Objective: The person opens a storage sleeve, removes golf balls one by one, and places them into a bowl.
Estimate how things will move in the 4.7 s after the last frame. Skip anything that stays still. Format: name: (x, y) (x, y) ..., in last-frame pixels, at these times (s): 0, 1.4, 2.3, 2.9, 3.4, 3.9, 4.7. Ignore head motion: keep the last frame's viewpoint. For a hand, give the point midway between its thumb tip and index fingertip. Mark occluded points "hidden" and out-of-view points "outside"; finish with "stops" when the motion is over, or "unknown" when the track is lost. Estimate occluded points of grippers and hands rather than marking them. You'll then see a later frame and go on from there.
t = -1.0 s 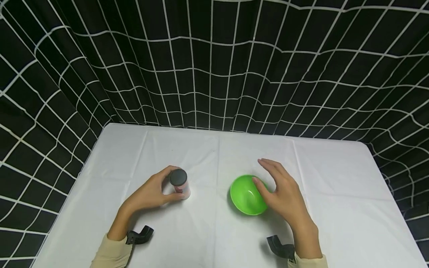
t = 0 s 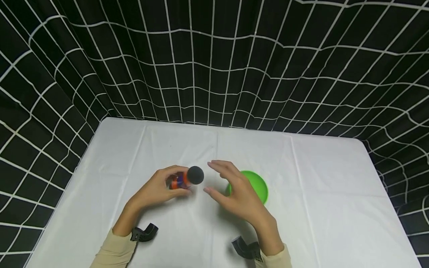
clear plastic storage sleeve: (183, 180) (183, 185) (183, 184) (179, 183) (174, 178) (175, 178) (178, 178)
black round cap: (195, 175) (205, 188) (205, 187) (207, 181) (199, 188) (200, 194) (202, 193)
orange golf ball: (186, 178) (195, 186) (194, 185) (192, 183) (185, 176) (186, 176) (191, 177)
blue golf ball: (180, 181) (183, 185) (181, 185) (178, 183) (171, 178) (172, 179) (175, 178)
orange golf ball: (174, 185) hidden hidden hidden (161, 182) (161, 183) (164, 181)
left hand: (203, 180) (203, 182) (202, 182) (199, 181) (192, 175) (193, 175) (196, 176)
right hand: (216, 174) (212, 186) (213, 184) (213, 177) (206, 181) (210, 188) (217, 175)

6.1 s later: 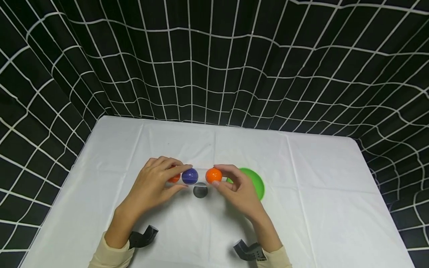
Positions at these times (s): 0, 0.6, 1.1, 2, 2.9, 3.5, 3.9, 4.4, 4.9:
orange golf ball: (214, 176) (240, 173) (245, 179) (245, 184) stops
blue golf ball: (190, 176) (183, 177) (181, 177) (180, 177) (182, 180) (197, 178) (206, 180) (218, 176) (232, 175)
orange golf ball: (174, 177) (169, 180) hidden hidden hidden (178, 177) (189, 178) (180, 177) (166, 178)
right hand: (223, 172) (244, 170) (249, 175) (248, 174) (220, 174) (217, 174) (218, 174) (227, 173) (239, 172)

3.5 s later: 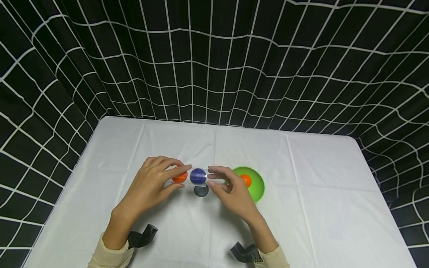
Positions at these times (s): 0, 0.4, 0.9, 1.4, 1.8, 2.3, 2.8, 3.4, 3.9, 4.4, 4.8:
blue golf ball: (198, 176) (207, 178) (218, 175) (232, 173) (240, 176) (238, 179) (237, 181) (244, 190) stops
orange golf ball: (180, 176) (190, 176) (181, 176) (167, 177) (168, 177) (169, 177) (169, 178) stops
right hand: (218, 172) (219, 173) (227, 171) (240, 170) (245, 172) (243, 176) (242, 177) (245, 172) (235, 173) (223, 173) (220, 173)

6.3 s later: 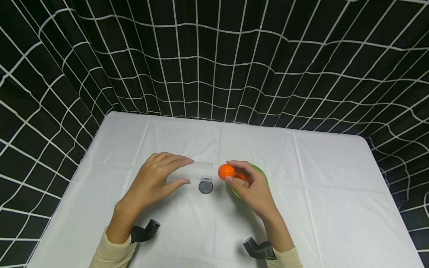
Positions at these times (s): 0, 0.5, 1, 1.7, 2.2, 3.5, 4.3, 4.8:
clear plastic storage sleeve: (189, 171) (189, 171) (191, 171) (191, 169) (190, 169) (183, 164) stops
orange golf ball: (227, 172) (243, 169) (249, 172) (244, 180) (241, 189) stops
right hand: (234, 169) (248, 166) (252, 170) (249, 178) (248, 178) (265, 165) (275, 163) (279, 163)

